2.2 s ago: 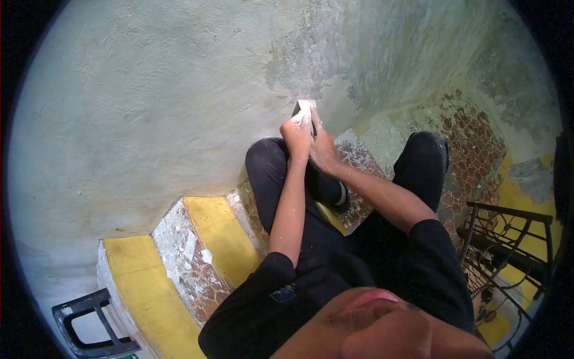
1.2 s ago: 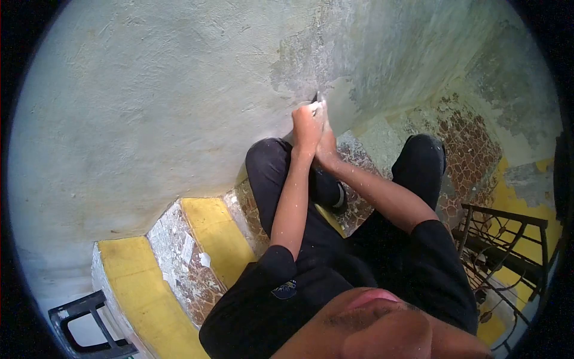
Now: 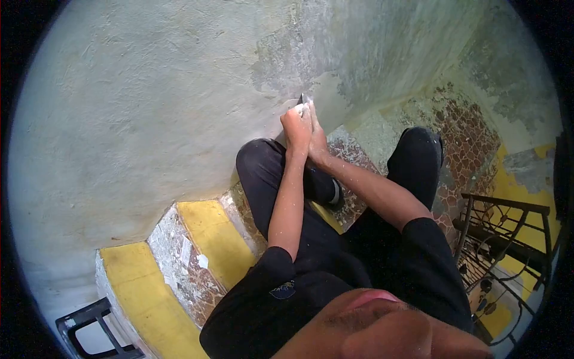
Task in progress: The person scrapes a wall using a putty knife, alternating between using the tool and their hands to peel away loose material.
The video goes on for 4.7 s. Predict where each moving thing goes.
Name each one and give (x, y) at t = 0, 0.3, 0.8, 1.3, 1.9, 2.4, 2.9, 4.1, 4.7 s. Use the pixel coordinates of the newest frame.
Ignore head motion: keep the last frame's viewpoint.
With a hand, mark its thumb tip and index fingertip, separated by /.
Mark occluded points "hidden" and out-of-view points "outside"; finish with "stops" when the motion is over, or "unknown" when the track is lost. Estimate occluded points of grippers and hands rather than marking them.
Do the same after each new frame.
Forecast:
putty knife with wooden handle: (304, 101) (322, 89) (311, 105) (318, 107) (321, 110) (322, 108) (317, 96) (297, 128) (332, 122)
left hand: (308, 105)/(305, 108) (325, 91)/(321, 92) (318, 106)/(317, 107) (317, 107)/(317, 108) (317, 103)/(322, 105) (319, 101)/(319, 105) (318, 100)/(315, 107) (286, 112)/(283, 111) (320, 106)/(320, 105)
right hand: (296, 123)/(315, 100) (307, 112)/(331, 87) (311, 127)/(321, 103) (314, 126)/(325, 99) (318, 127)/(327, 100) (316, 124)/(326, 98) (314, 118)/(310, 112) (301, 102)/(305, 102) (330, 122)/(330, 137)

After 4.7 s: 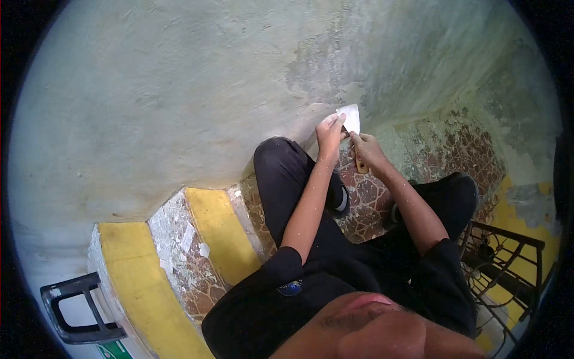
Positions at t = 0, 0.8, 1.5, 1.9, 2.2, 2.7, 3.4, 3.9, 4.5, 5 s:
putty knife with wooden handle: (352, 131) (344, 115) (335, 112) (330, 113) (333, 111) (336, 110) (343, 103) (339, 104) (350, 107) (355, 106)
left hand: (343, 114)/(343, 113) (337, 106)/(344, 109) (327, 102)/(333, 106) (322, 100)/(330, 105) (322, 99)/(333, 105) (331, 98)/(337, 105) (341, 103)/(347, 114) (330, 103)/(339, 107) (336, 102)/(345, 104) (342, 104)/(346, 98)
right hand: (351, 131)/(349, 145) (347, 135)/(353, 113) (335, 134)/(343, 110) (322, 130)/(337, 111) (321, 126)/(338, 109) (321, 118)/(343, 103) (335, 114)/(352, 99) (329, 114)/(335, 99) (345, 121)/(340, 107) (349, 108)/(352, 107)

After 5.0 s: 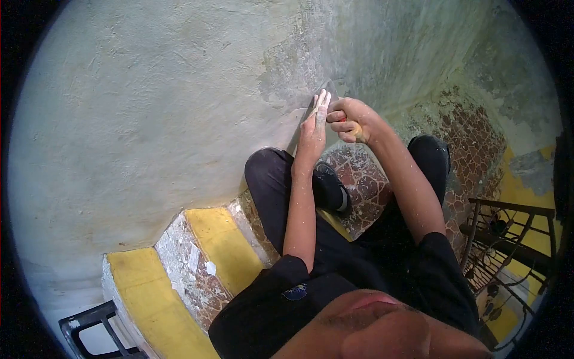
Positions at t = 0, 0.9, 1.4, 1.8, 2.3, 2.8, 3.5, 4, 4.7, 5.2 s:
putty knife with wooden handle: (335, 106) (321, 140) (313, 134) (330, 128) (355, 115) (326, 125) (320, 119) (305, 122) (314, 128) (311, 129)
left hand: (321, 106)/(325, 99) (305, 122)/(299, 111) (279, 119)/(283, 117) (298, 120)/(300, 117) (329, 125)/(326, 123) (293, 112)/(292, 105) (288, 112)/(292, 113) (274, 113)/(276, 112) (287, 115)/(289, 115) (288, 116)/(288, 115)
right hand: (329, 109)/(331, 108) (314, 154)/(306, 134) (319, 134)/(317, 123) (343, 134)/(344, 118) (373, 92)/(370, 91) (333, 140)/(340, 142) (326, 134)/(336, 140) (310, 140)/(320, 143) (318, 144)/(326, 147) (315, 145)/(324, 150)

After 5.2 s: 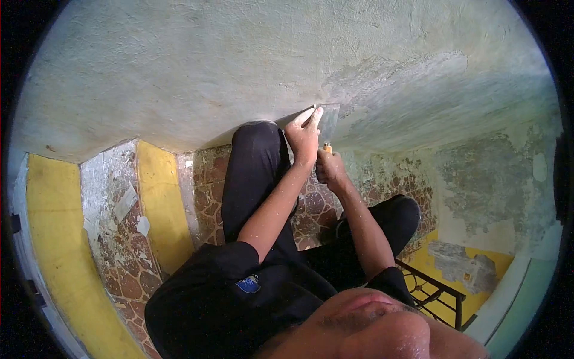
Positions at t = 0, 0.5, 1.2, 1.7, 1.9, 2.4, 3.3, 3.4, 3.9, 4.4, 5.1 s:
putty knife with wooden handle: (327, 135) (327, 136) (327, 137) (331, 140) (336, 144) (349, 134) (341, 122) (342, 123) (348, 123) (371, 127) (361, 122)
left hand: (319, 110)/(315, 108) (320, 110)/(315, 107) (321, 109)/(315, 107) (324, 109)/(322, 107) (333, 123)/(330, 121) (341, 130)/(346, 121) (326, 131)/(335, 122) (325, 130)/(334, 123) (333, 133)/(343, 125) (360, 128)/(363, 137) (357, 114)/(352, 122)
right hand: (317, 149)/(325, 158) (315, 148)/(317, 156) (314, 147)/(315, 158) (322, 152)/(322, 162) (327, 159)/(327, 162) (348, 151)/(352, 142) (326, 145)/(350, 136) (324, 144)/(350, 135) (329, 145)/(353, 134) (356, 128)/(375, 125) (346, 148)/(363, 128)

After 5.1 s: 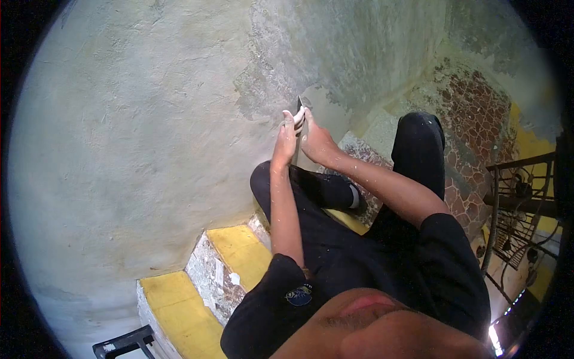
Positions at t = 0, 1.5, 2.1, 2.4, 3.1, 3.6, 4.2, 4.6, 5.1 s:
putty knife with wooden handle: (300, 108) (300, 110) (304, 109) (311, 107) (311, 107) (312, 97) (316, 110) (322, 99) (363, 83)
left hand: (283, 110)/(304, 110) (275, 102)/(300, 100) (279, 100)/(303, 100) (290, 99)/(309, 96) (295, 107)/(302, 107) (302, 105)/(302, 93) (319, 109)/(322, 107) (312, 101)/(311, 88) (343, 95)/(350, 86)
right hand: (306, 135)/(310, 107) (301, 137)/(309, 109) (310, 135)/(314, 104) (310, 125)/(318, 104) (310, 120)/(302, 104) (312, 88)/(321, 89) (318, 103)/(315, 102) (323, 89)/(327, 97) (380, 64)/(363, 78)

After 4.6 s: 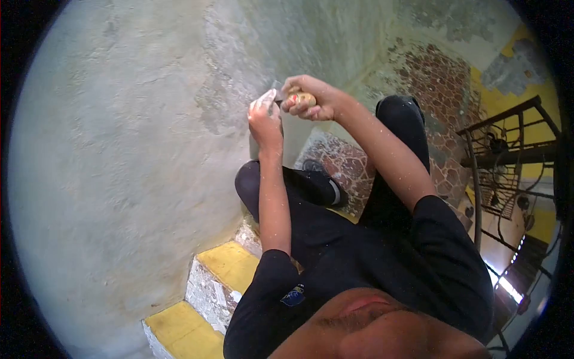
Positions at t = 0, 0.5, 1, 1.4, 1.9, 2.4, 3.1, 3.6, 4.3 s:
putty knife with wooden handle: (284, 100) (323, 76) (357, 108) (288, 56) (265, 16) (256, 3) (263, 15) (295, 0) outside
left hand: (275, 104)/(272, 90) (305, 92)/(310, 82) (332, 92)/(321, 78) (261, 27)/(269, 21) (264, 13)/(275, 18) (258, 7)/(268, 12) (255, 12)/(267, 7) (268, 15)/(310, 13) (234, 34)/(270, 9)
right hand: (284, 90)/(289, 96) (338, 53)/(322, 71) (385, 104)/(387, 107) (300, 61)/(310, 83) (279, 16)/(283, 37) (269, 9)/(273, 26) (279, 14)/(261, 25) outside outside

